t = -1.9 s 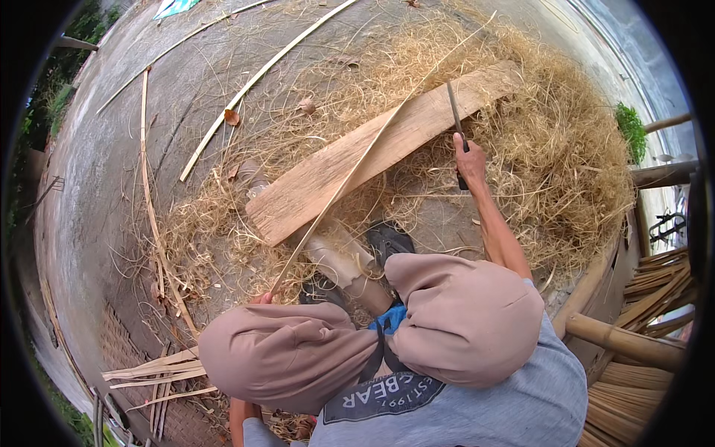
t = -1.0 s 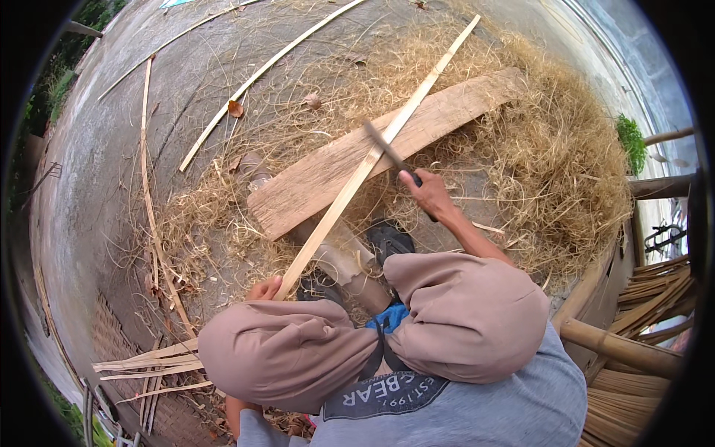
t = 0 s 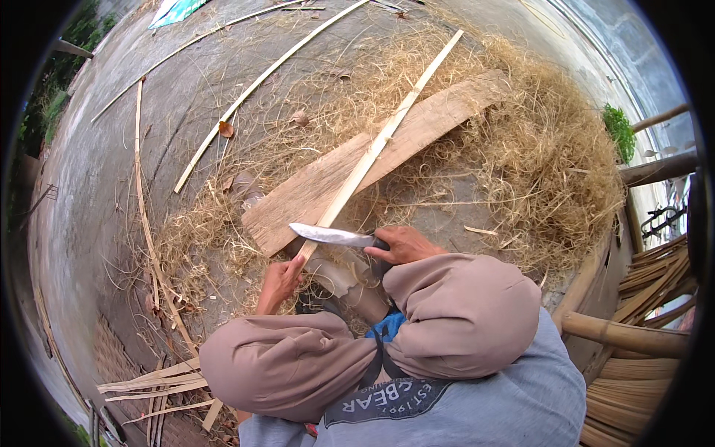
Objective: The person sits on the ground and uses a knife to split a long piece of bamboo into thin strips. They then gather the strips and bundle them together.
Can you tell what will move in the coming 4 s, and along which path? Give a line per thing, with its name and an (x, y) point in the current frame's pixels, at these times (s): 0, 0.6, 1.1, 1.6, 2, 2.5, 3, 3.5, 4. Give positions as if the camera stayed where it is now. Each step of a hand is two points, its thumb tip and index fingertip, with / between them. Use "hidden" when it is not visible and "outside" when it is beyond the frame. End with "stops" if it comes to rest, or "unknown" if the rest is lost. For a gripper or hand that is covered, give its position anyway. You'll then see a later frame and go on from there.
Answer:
black-handled knife: (346, 238) (467, 138) (356, 218) (380, 199) (363, 209) (379, 189) (373, 189) (438, 146) (404, 170)
left hand: (297, 258)/(296, 282) (263, 309)/(268, 313) (293, 271)/(293, 258) (279, 284)/(281, 274) (266, 293)/(269, 287) (277, 303)/(276, 310) (287, 288)/(280, 295) (279, 309)/(274, 318) (283, 311)/(283, 315)
right hand: (372, 235)/(389, 230) (454, 145)/(460, 165) (380, 240)/(395, 230) (401, 216)/(414, 218) (391, 215)/(407, 216) (393, 209)/(407, 217) (389, 212)/(408, 214) (431, 162)/(441, 180) (401, 201)/(417, 209)

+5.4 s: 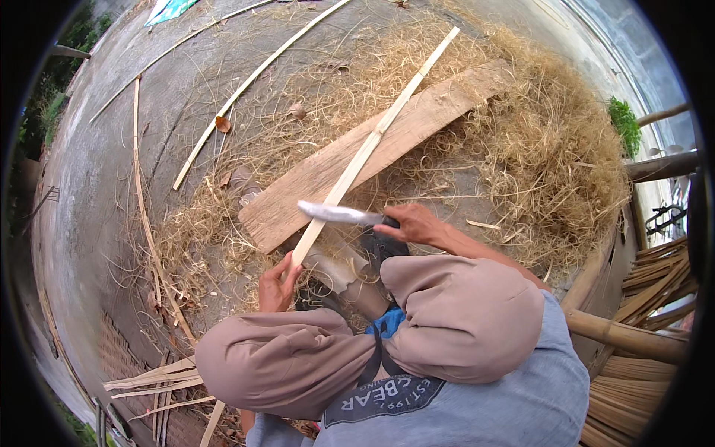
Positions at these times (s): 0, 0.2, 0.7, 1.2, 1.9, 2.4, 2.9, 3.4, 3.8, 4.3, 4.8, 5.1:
black-handled knife: (352, 216) (431, 140) (410, 162) (377, 174) (411, 162) (375, 202) (362, 198) (354, 204) (367, 190) (355, 210) (360, 200) (385, 171)
long flat bamboo strip: (336, 194) (345, 196) (341, 194) (339, 192) (319, 202) (321, 203) (313, 213) (314, 210) (318, 199) (318, 206) (318, 208) (314, 217)
left hand: (298, 268)/(290, 254) (289, 287)/(281, 273) (284, 285)/(285, 274) (281, 282)/(285, 277) (258, 287)/(253, 293) (261, 279)/(257, 288) (256, 302)/(261, 310) (251, 299)/(243, 307) (266, 277)/(255, 289) (287, 256)/(273, 270) (276, 277)/(274, 288) (265, 334)/(266, 343)
right hand: (386, 209)/(404, 208) (424, 163)/(438, 175) (412, 178)/(421, 192) (401, 183)/(419, 188) (413, 166)/(413, 181) (386, 202)/(387, 219) (367, 201)/(369, 215) (362, 195)/(368, 211) (355, 209)/(360, 224) (350, 225)/(354, 241) (359, 203)/(362, 220) (384, 170)/(386, 187)

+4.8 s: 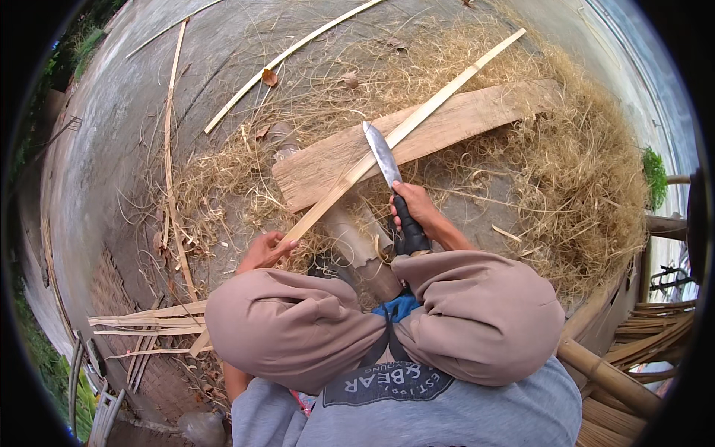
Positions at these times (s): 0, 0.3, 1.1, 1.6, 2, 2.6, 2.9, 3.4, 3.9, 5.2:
black-handled knife: (393, 181) (422, 158) (481, 137) (444, 149) (411, 158) (456, 142) (481, 133) (391, 183) (426, 163) (379, 197)
long flat bamboo strip: (347, 181) (341, 189) (359, 181) (365, 179) (367, 175) (365, 176) (358, 182) (358, 186) (360, 186) (366, 180)
left hand: (293, 242)/(287, 252) (269, 298)/(267, 307) (281, 273)/(274, 283) (325, 219)/(321, 235) (331, 217)/(321, 233) (282, 267)/(278, 274) (272, 268)/(272, 273) (327, 227)/(324, 218) (284, 260)/(282, 250) (326, 224)/(314, 232)
right hand: (391, 183)/(390, 200) (421, 157)/(419, 174) (481, 134)/(476, 140) (435, 167)/(448, 171) (412, 191)/(424, 195) (445, 166)/(458, 177) (474, 144)/(480, 161) (408, 210)/(422, 207) (441, 180)/(453, 186) (399, 217)/(416, 219)

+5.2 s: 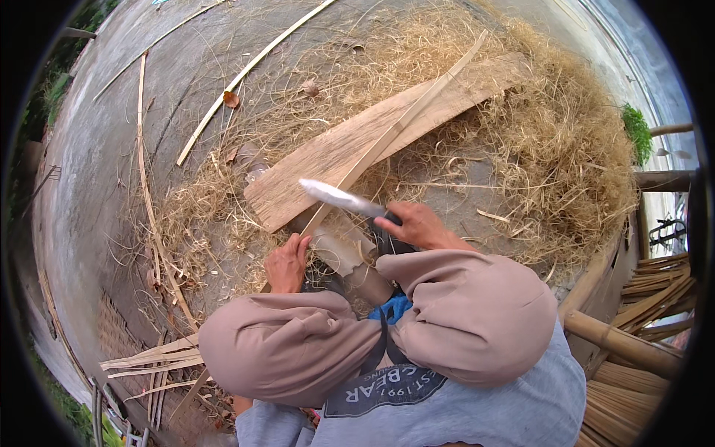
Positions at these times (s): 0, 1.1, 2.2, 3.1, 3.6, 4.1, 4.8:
black-handled knife: (355, 203) (411, 153) (409, 143) (411, 140) (420, 131) (377, 191) (425, 126)
long flat bamboo strip: (340, 188) (340, 190) (326, 197) (326, 198) (312, 213) (324, 207) (306, 227)
left hand: (307, 239)/(297, 249) (308, 238)/(307, 221) (262, 281)/(263, 271) (276, 270)/(273, 271) (245, 307)/(244, 311) (291, 259)/(285, 276) (266, 291)/(264, 293)
right hand: (378, 221)/(397, 219) (411, 177)/(426, 184) (424, 162)/(438, 171) (409, 169)/(424, 174) (423, 142)/(438, 156) (404, 201)/(421, 199) (431, 147)/(447, 154)

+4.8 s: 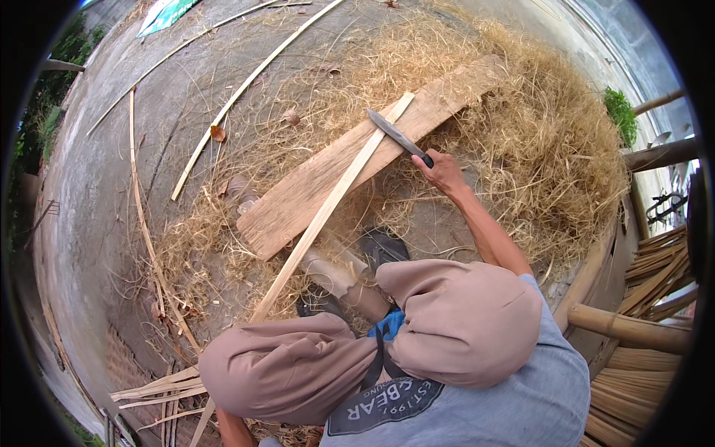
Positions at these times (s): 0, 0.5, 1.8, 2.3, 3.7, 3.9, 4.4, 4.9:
black-handled knife: (404, 142) (434, 133) (338, 222) (382, 170) (347, 209) (368, 166) (367, 173) (345, 228)
left hand: (267, 316)/(265, 318) (259, 322)/(258, 322) (294, 271)/(282, 260) (253, 305)/(264, 307) (300, 253)/(297, 263) (300, 250)/(298, 263) (296, 264)/(295, 280) (302, 260)/(292, 249)
right hand: (412, 162)/(429, 166) (424, 148)/(438, 159) (360, 235)/(381, 228) (396, 193)/(418, 196) (372, 223)/(389, 217) (382, 190)/(402, 193) (387, 188)/(408, 191) (372, 236)/(390, 226)

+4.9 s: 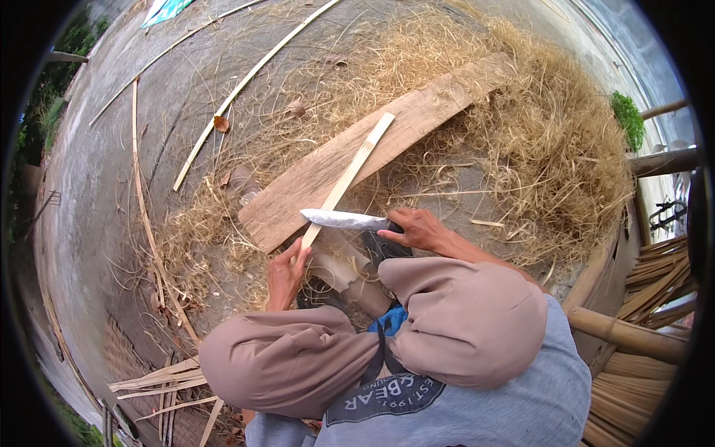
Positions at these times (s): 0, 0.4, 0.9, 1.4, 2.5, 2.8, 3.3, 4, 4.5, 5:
black-handled knife: (353, 221) (427, 143) (409, 151) (413, 140) (367, 189) (394, 170) (380, 179) (381, 147) (413, 140) (418, 127)
long flat bamboo strip: (305, 244) (310, 244) (312, 242) (308, 241) (313, 239) (318, 237) (315, 240) (311, 232) (309, 241) (310, 239)
left hand: (308, 251)/(298, 239) (313, 249)/(308, 239) (309, 246)/(311, 244) (303, 246)/(312, 251) (315, 247)/(308, 235) (316, 243)/(314, 235) (311, 244)/(310, 237) (307, 233)/(313, 235) (303, 243)/(312, 253) (305, 242)/(306, 250)
right hand: (381, 231)/(399, 222) (427, 156)/(441, 174) (414, 170)/(429, 183) (417, 156)/(432, 173) (382, 210)/(397, 213) (401, 201)/(416, 201) (401, 197)/(419, 194) (393, 168)/(413, 171) (419, 153)/(430, 171) (416, 143)/(431, 160)

